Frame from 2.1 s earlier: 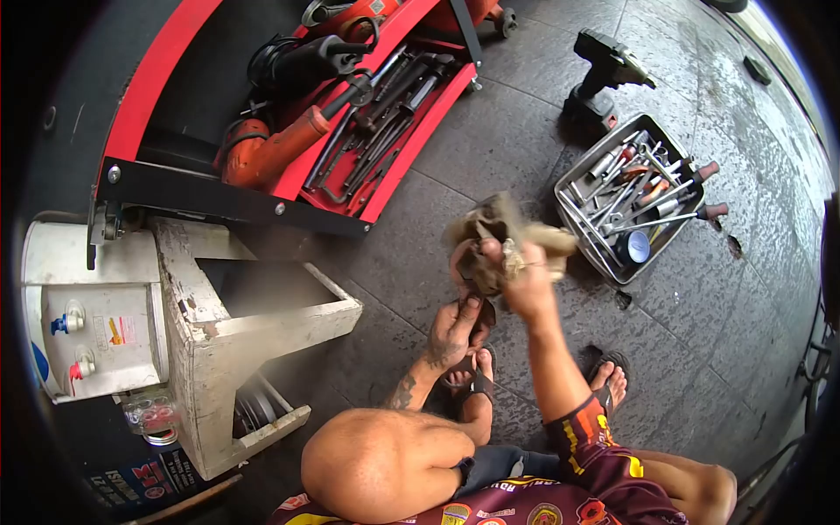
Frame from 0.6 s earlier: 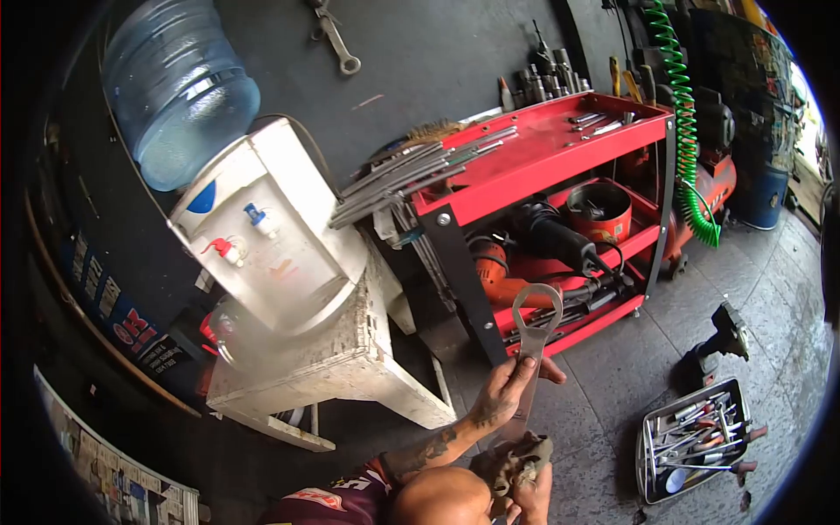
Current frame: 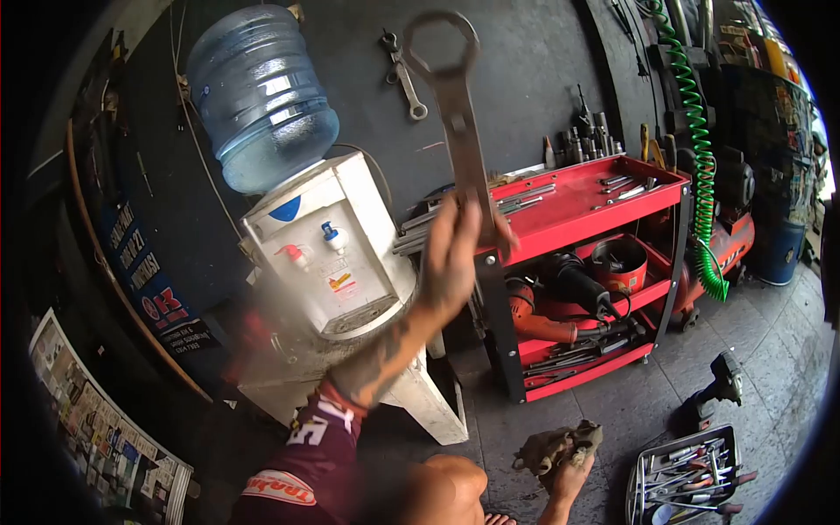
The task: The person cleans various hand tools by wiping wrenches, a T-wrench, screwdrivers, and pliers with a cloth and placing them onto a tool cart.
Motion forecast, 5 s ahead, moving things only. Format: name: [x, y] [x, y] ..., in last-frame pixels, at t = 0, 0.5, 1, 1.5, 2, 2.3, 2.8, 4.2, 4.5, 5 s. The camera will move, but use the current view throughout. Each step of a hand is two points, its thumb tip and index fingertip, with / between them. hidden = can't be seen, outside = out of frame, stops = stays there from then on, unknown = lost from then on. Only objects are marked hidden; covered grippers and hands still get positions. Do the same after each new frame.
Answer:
dirty beige cloth: [556, 450] [603, 458] [600, 452] [601, 453] [628, 459] [645, 479] [669, 472] [585, 447] [566, 442] [531, 445]
large flat ring wrench: [459, 131] [387, 69] [397, 76] stops
silver combination wrench: hidden hidden hidden hidden hidden hidden hidden [595, 415] [577, 398] [564, 326]
left hand: [475, 202]/[489, 207] [392, 76]/[392, 77] [398, 81]/[399, 83] [404, 108]/[411, 111] [525, 216]/[535, 188] [739, 288]/[759, 248] [609, 519]/[629, 501] [605, 388]/[595, 389] [585, 346]/[583, 358] [564, 297]/[574, 316]
right hand: [572, 443]/[570, 437] [617, 451]/[618, 446] [618, 442]/[611, 446] [609, 454]/[608, 449] [633, 458]/[633, 455] [651, 490]/[665, 477] [674, 465]/[685, 475] [583, 446]/[584, 433] [569, 438]/[566, 425] [541, 447]/[541, 428]

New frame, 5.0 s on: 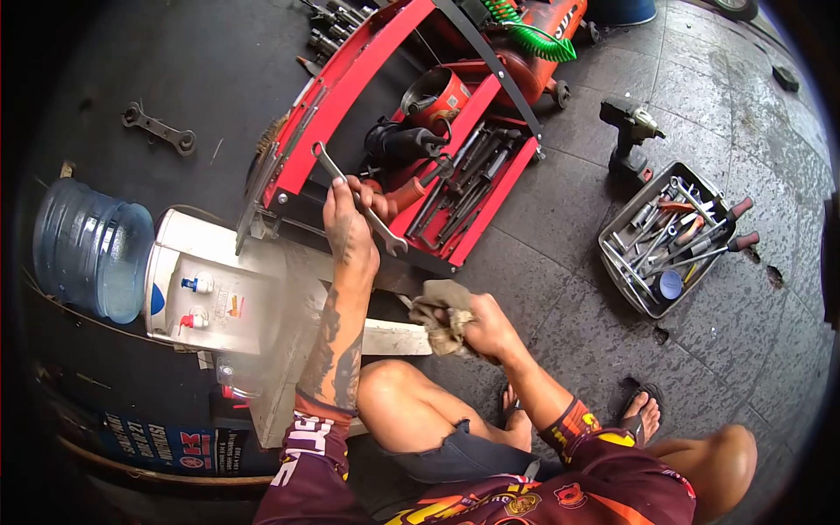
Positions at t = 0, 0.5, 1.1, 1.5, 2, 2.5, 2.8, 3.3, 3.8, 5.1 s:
dirty beige cloth: [442, 315] [515, 234] [575, 243] [572, 248] [527, 224] [563, 211] [645, 184] [676, 169] [743, 261] [661, 182]
silver combination wrench: [360, 199] [434, 198] [534, 201] [594, 206] [505, 151] [304, 20] [343, 24] [380, 27] hidden hidden
left hand: [337, 177]/[360, 184] [496, 269]/[501, 256] [528, 248]/[527, 284] [516, 198]/[527, 189] [492, 90]/[523, 112] [270, 20]/[318, 8] [345, 18]/[345, 24] [378, 29]/[375, 33] [379, 31]/[381, 27] [450, 123]/[471, 117]
right hand: [455, 310]/[438, 294] [530, 214]/[510, 213] [573, 253]/[558, 231] [586, 230]/[570, 218] [522, 213]/[521, 196] [551, 192]/[549, 187] [642, 165]/[637, 147] [685, 140]/[681, 130] [757, 236]/[752, 250] [667, 189]/[661, 148]

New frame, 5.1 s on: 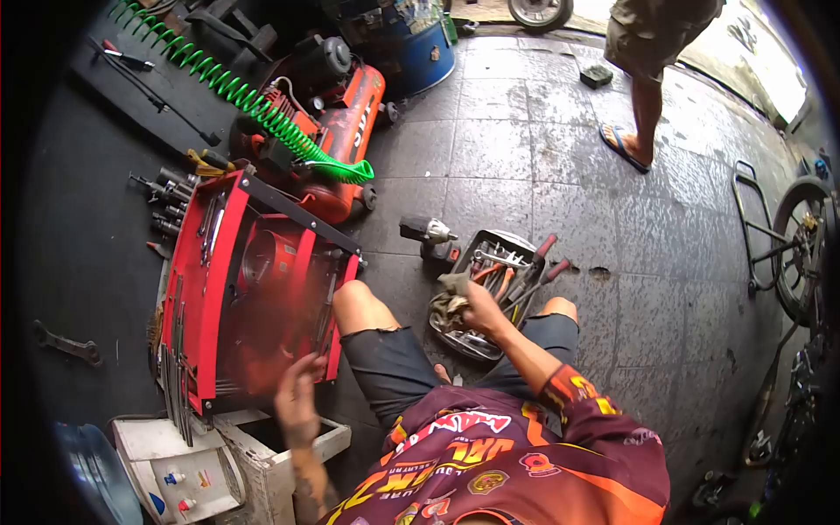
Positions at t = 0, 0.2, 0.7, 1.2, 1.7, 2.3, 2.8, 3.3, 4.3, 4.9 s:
dirty beige cloth: [451, 304] [485, 290] [493, 265] [530, 278] [583, 236] [491, 268] [483, 289] [449, 317] [472, 295] [443, 329]
silver ring wrench: hidden [460, 287] [494, 258] [475, 340] [433, 323] [440, 345] hidden hidden [430, 299] [423, 312]
left hand: [307, 375]/[314, 356] [445, 317]/[438, 285] [469, 320]/[474, 311] [455, 351]/[456, 350] [400, 339]/[402, 353] [441, 384]/[443, 368] [434, 340]/[444, 337] [403, 260]/[439, 267] [427, 294]/[443, 283] [404, 290]/[424, 309]
right hand: [458, 305]/[446, 279] [481, 285]/[480, 253] [476, 288]/[480, 275] [515, 293]/[506, 284] [572, 246]/[568, 237] [486, 265]/[485, 247] [468, 304]/[467, 285] [433, 341]/[436, 312] [451, 320]/[473, 285] [435, 331]/[432, 312]

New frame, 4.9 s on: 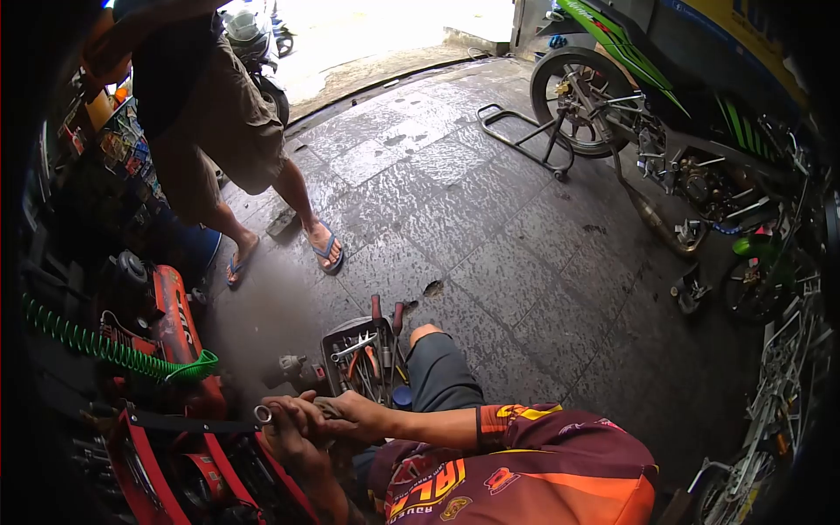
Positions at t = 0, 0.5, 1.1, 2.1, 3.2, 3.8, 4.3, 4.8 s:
dirty beige cloth: [328, 417] [331, 401] [336, 411] [381, 390] [431, 336] [405, 326] [378, 365] [378, 365]
silver ring wrench: [299, 415] [269, 415] [283, 419] [318, 442] [136, 474] hidden hidden hidden
left hand: [266, 406]/[292, 410] [230, 406]/[241, 400] [247, 407]/[268, 411] [336, 449]/[331, 445] [137, 474]/[133, 470] [118, 465]/[107, 446] outside/[271, 514] [304, 517]/[305, 506]
right hand: [323, 422]/[313, 414] [323, 401]/[309, 386] [330, 395]/[320, 387] [366, 387]/[341, 362] [437, 310]/[427, 304] [402, 298]/[398, 299] [369, 410]/[366, 405] [374, 410]/[371, 410]

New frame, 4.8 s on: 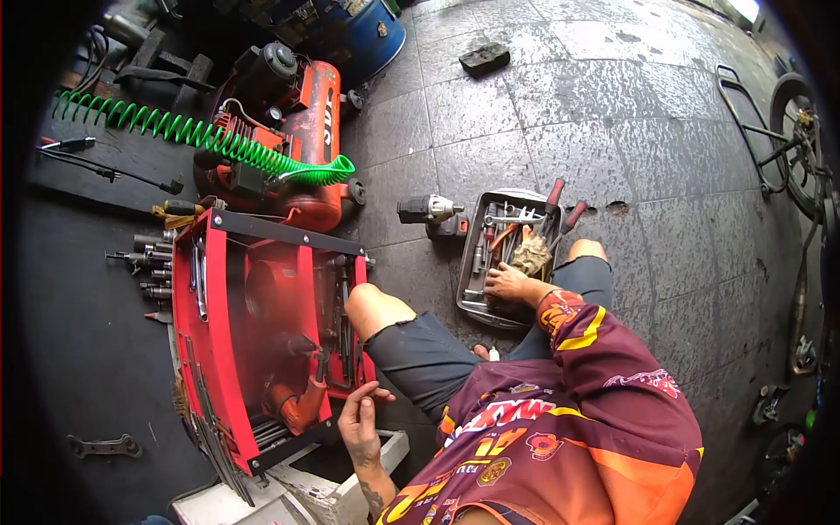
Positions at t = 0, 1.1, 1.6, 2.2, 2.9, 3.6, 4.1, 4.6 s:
dirty beige cloth: [530, 252] [448, 301] [471, 286] [499, 309] [507, 256] [519, 282] [526, 297] [530, 305]
metal T-handle socket wrench: hidden [434, 291] [432, 276] [420, 265] [471, 301] [484, 318] [492, 328] [496, 330]
left hand: [369, 398]/[376, 385] [452, 308]/[453, 300] [402, 322]/[419, 347] [414, 287]/[453, 266] [479, 338]/[482, 326] unknown
right hand: [495, 294]/[491, 292] [455, 302]/[444, 281] [474, 266]/[477, 240] [490, 294]/[494, 279] [483, 267]/[492, 232] unknown

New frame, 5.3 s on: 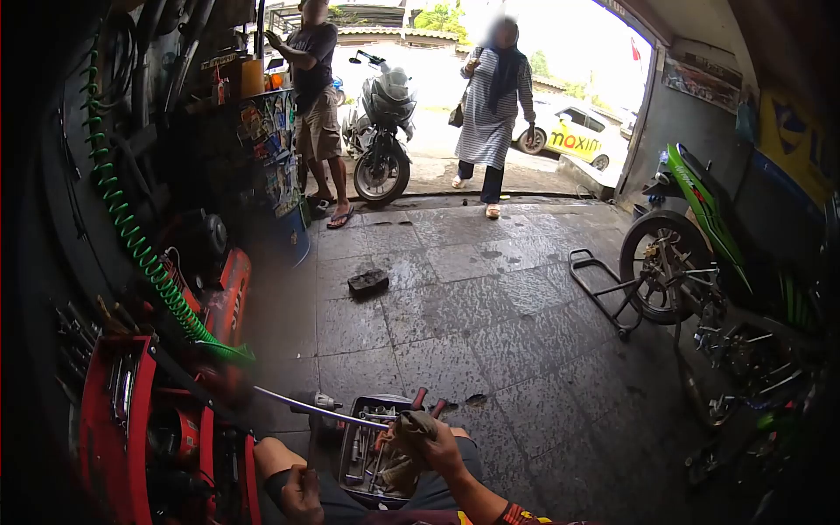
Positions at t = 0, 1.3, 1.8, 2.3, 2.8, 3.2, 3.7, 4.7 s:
dirty beige cloth: [407, 444] [444, 394] [414, 383] [442, 385] [426, 418] [414, 420] [430, 426] [425, 432]
metal T-handle socket wrench: [312, 453] [305, 424] [394, 453] [389, 440] [403, 439] [399, 444] [414, 452] [411, 446]
left hand: [307, 478]/[307, 468] [302, 484]/[316, 486] [378, 490]/[384, 504] [362, 497]/[370, 509] [380, 497]/[384, 510] [371, 503]/[382, 505] [399, 520]/[400, 519] [383, 500]/[395, 503]
right hand: [403, 428]/[397, 414] [449, 383]/[435, 378] [400, 382]/[410, 372] [420, 391]/[426, 375] [466, 397]/[430, 386] [424, 412]/[401, 391] [446, 407]/[433, 411] [457, 397]/[430, 416]

